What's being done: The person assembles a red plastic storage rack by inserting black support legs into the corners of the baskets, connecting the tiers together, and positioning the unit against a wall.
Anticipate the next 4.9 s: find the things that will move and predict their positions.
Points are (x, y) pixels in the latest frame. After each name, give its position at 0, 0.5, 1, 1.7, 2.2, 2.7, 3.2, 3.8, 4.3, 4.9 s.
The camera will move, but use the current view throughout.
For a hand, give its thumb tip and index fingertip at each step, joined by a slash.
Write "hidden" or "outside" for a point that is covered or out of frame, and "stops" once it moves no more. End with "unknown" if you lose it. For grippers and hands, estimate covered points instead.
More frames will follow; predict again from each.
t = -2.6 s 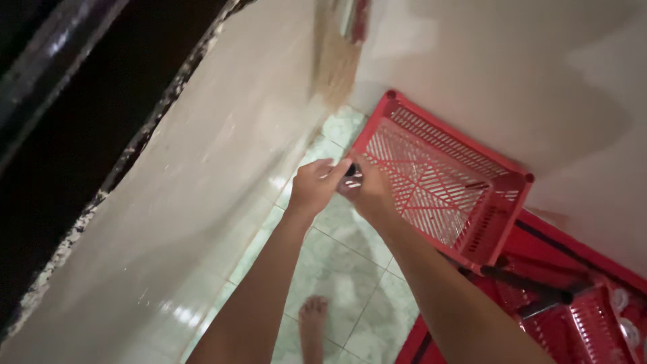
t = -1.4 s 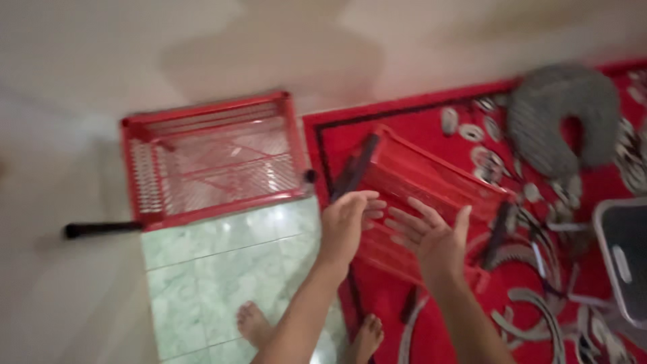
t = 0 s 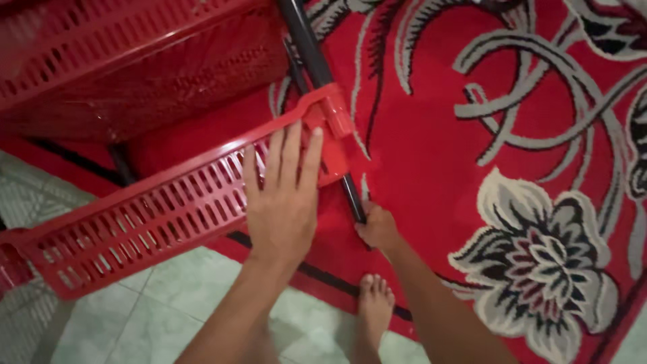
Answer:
black plastic tube leg: (354, 200) (415, 85) hidden hidden outside outside outside outside outside outside
black plastic tube leg: (306, 42) (306, 42) (306, 42) (306, 42) (306, 42) (306, 42) (306, 42) (306, 42) (306, 42) (368, 86)
two-tier red basket rack: (167, 142) outside outside outside outside outside outside outside outside (95, 215)
left hand: (308, 177)/(315, 126) (388, 161)/(346, 106) unknown
right hand: (360, 220)/(365, 205) (393, 173)/(390, 132) unknown

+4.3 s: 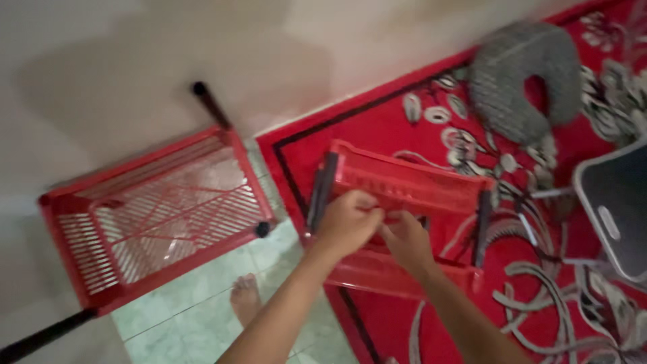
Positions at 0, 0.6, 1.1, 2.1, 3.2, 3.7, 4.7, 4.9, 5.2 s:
black plastic tube leg: (482, 229) (507, 245) (531, 265) (530, 278) (569, 200) (571, 206) (631, 222) (621, 212) (566, 212)
two-tier red basket rack: (399, 222) (412, 240) (432, 231) (439, 227) (475, 306) (490, 319) (490, 254) (484, 245) (447, 254)
left hand: (379, 208)/(371, 200) (348, 233)/(330, 214) (356, 228)/(350, 216) (368, 216)/(352, 207) (355, 291)/(348, 285) (366, 301)/(363, 306) (360, 226)/(371, 237) (361, 225)/(370, 235) (344, 256)/(343, 262)
right hand: (381, 224)/(385, 214) (496, 281)/(507, 267) (505, 294)/(518, 285) (498, 288)/(517, 286) (563, 236)/(565, 203) (564, 218)/(567, 225) outside/(629, 259) (619, 250)/(613, 253) (562, 240)/(564, 240)

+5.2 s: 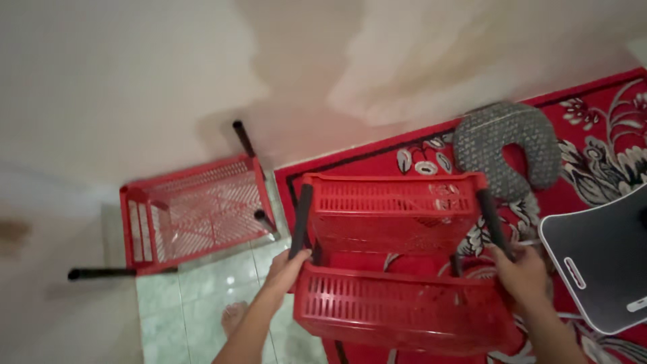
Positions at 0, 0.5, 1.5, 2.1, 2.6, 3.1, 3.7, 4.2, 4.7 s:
black plastic tube leg: (495, 225) (454, 296) (452, 320) (448, 337) (459, 335) (461, 335) (451, 333) (481, 314) (447, 325)
two-tier red basket rack: (399, 263) (371, 311) (359, 324) (339, 322) (337, 325) (339, 324) (339, 315) (337, 320) (357, 326)
left hand: (306, 252)/(308, 261) (293, 325)/(290, 328) (315, 329)/(282, 301) (442, 321)/(475, 284) (441, 317)/(471, 276) (449, 322)/(473, 282) (452, 360)/(446, 342) outside outside
right hand: (493, 248)/(500, 252) (448, 330)/(452, 327) (446, 358)/(458, 343) outside/(452, 358) (456, 328)/(463, 326) (459, 329)/(463, 326) (450, 323)/(457, 321) (475, 302)/(485, 300) (443, 312)/(448, 316)

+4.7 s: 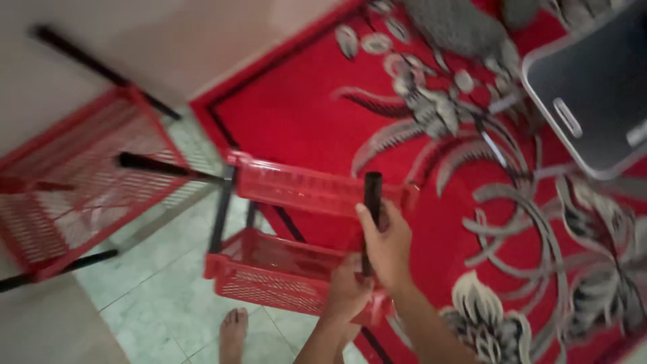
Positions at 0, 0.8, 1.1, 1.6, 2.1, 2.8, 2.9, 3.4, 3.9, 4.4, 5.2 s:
black plastic tube leg: (371, 220) (34, 178) outside outside outside outside outside outside outside stops
two-tier red basket rack: (308, 238) (260, 194) (260, 194) (260, 194) (260, 194) (260, 194) (260, 194) (260, 194) (260, 194) (260, 194) (319, 247)
left hand: (377, 279)/(375, 266) outside outside outside outside outside outside outside (8, 173)/(31, 180) (160, 160)/(170, 187) (225, 156)/(222, 169)
right hand: (363, 207)/(372, 209) outside outside outside outside outside outside outside outside (226, 163)/(228, 160) (419, 191)/(438, 187)

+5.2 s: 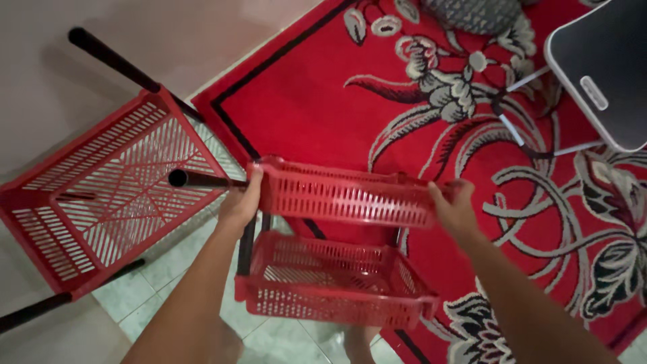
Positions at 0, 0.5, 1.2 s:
left hand: (256, 168)/(249, 180) (250, 148)/(236, 177) (2, 134)/(32, 140)
right hand: (435, 185)/(451, 180) (476, 173)/(501, 176) (573, 12)/(607, 3)

